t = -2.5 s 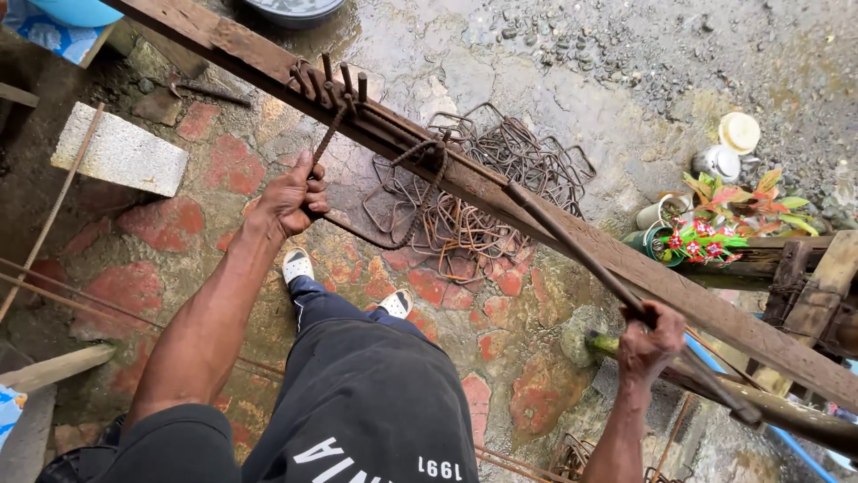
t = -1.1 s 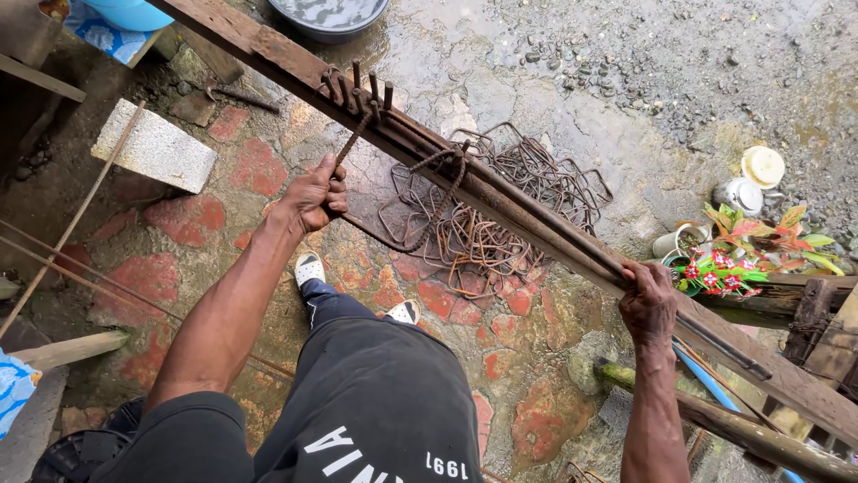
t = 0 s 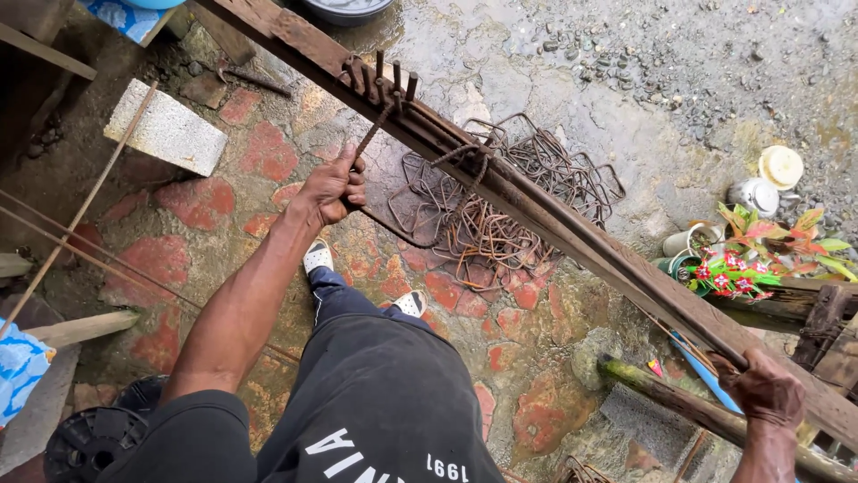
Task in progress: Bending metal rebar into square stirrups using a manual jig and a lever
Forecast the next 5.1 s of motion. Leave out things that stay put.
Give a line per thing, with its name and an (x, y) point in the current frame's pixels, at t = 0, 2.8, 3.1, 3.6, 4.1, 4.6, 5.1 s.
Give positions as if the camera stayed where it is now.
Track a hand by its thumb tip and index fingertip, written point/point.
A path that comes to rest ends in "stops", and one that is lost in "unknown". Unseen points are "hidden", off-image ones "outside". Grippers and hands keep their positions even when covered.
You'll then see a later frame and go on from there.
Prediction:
square rebar stirrup: (413, 180) (402, 186) (403, 217) (384, 213) (410, 184) (399, 185) (394, 189)
metal pipe lever: (630, 268) (594, 330) (535, 390) (419, 368) (449, 323) (429, 317) (388, 333)
left hand: (354, 141)/(358, 167) (346, 134)/(353, 159) (378, 168)/(371, 171) (355, 147)/(363, 172) (346, 146)/(358, 171) (343, 150)/(348, 172) (362, 184)/(371, 189)
right hand: (712, 354)/(745, 369) (593, 472)/outside outside (325, 466)/(319, 480) (340, 457)/outside (320, 456)/(301, 482) (281, 457)/(257, 465)

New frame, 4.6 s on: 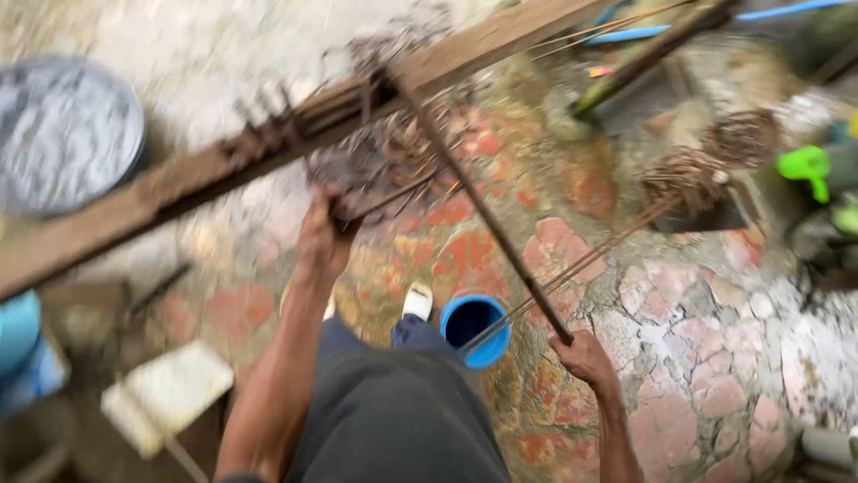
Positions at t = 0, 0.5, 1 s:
metal pipe lever: (480, 208) (484, 237) (395, 279)
left hand: (312, 190)/(334, 197) (344, 198)/(349, 196) (344, 194)/(351, 196)
right hand: (547, 342)/(559, 366) (539, 362)/(536, 382) (378, 412)/(387, 432)

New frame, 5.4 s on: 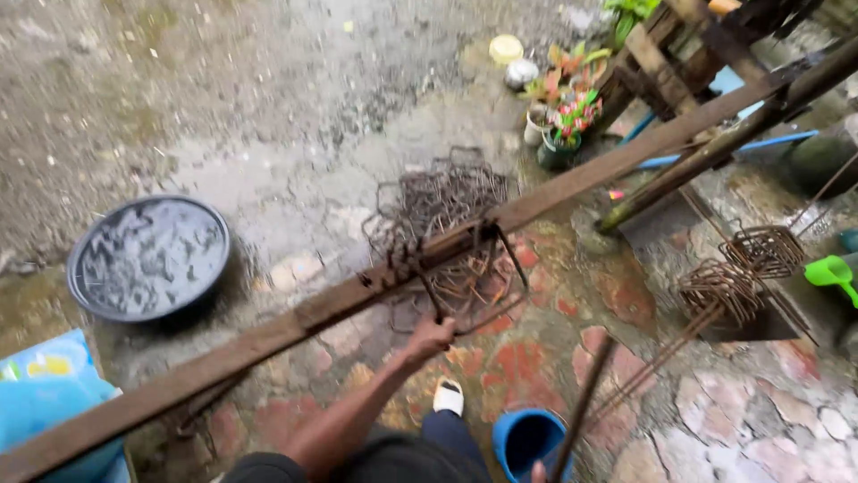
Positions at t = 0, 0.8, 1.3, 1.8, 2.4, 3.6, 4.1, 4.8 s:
square rebar stirrup: (472, 279) (474, 282) (485, 276) (486, 269) (499, 232) (458, 307) outside outside
metal pipe lever: hidden (616, 357) (609, 331) (631, 319) (576, 349) (581, 379) (530, 478) (494, 419)
left hand: (451, 318)/(453, 327) (433, 316)/(453, 313) (437, 304)/(450, 306) (433, 294)/(446, 297) (442, 247)/(462, 247) (416, 341)/(422, 370) outside outside

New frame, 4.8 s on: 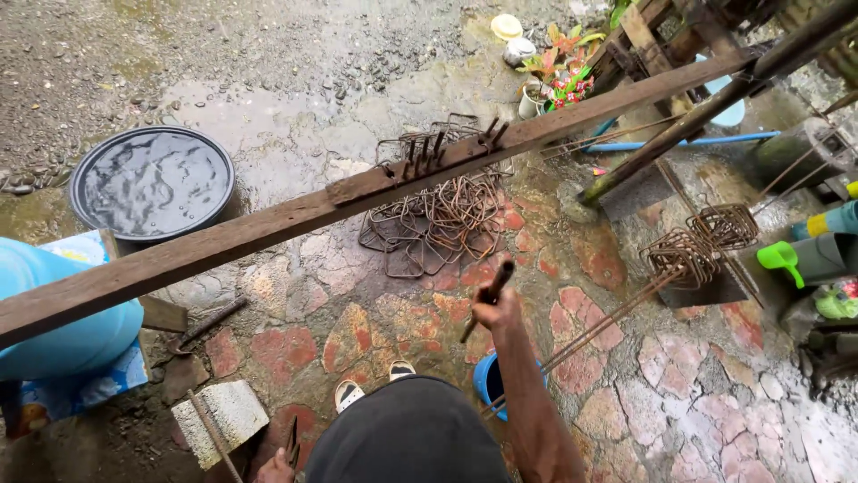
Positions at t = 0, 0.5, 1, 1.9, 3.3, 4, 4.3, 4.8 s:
square rebar stirrup: (292, 443) (297, 447) (297, 449) (330, 360) (487, 166) (497, 160) (497, 157) (503, 179)
metal pipe lever: (488, 301) (498, 305) (506, 315) (649, 313) (624, 178) (577, 170) (582, 167) (638, 202)
left hand: (282, 440)/(291, 459) (297, 446)/(292, 466) (301, 452)/(297, 469) (337, 373)/(318, 385) (443, 181)/(458, 193) (450, 181)/(468, 192) (452, 177)/(469, 191) (490, 193)/(478, 203)
right hand: (497, 282)/(500, 288) (504, 292)/(502, 300) (507, 300)/(501, 298) (581, 316)/(572, 328) (620, 208)/(612, 221) (593, 208)/(593, 211) (597, 205)/(597, 208) (623, 230)/(613, 252)

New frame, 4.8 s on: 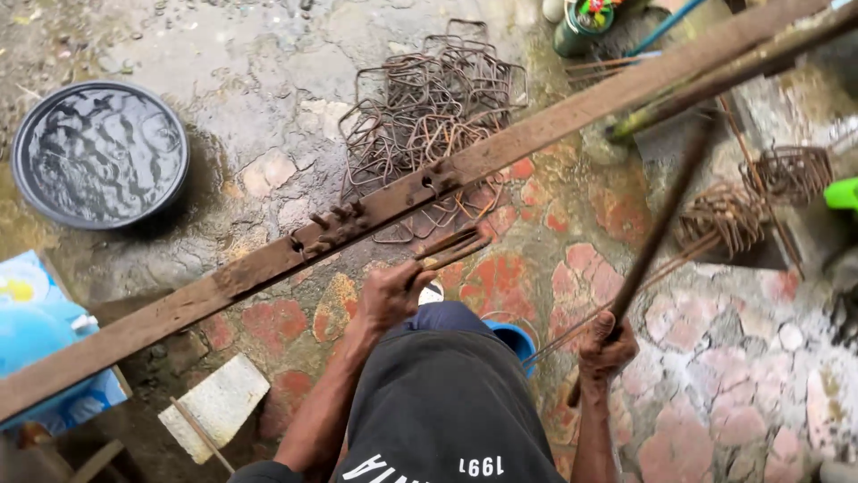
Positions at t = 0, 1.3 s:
metal pipe lever: (641, 268) (741, 324)
left hand: (430, 277)/(417, 285) (477, 265)/(468, 274)
right hand: (612, 310)/(596, 329) (712, 339)/(701, 347)

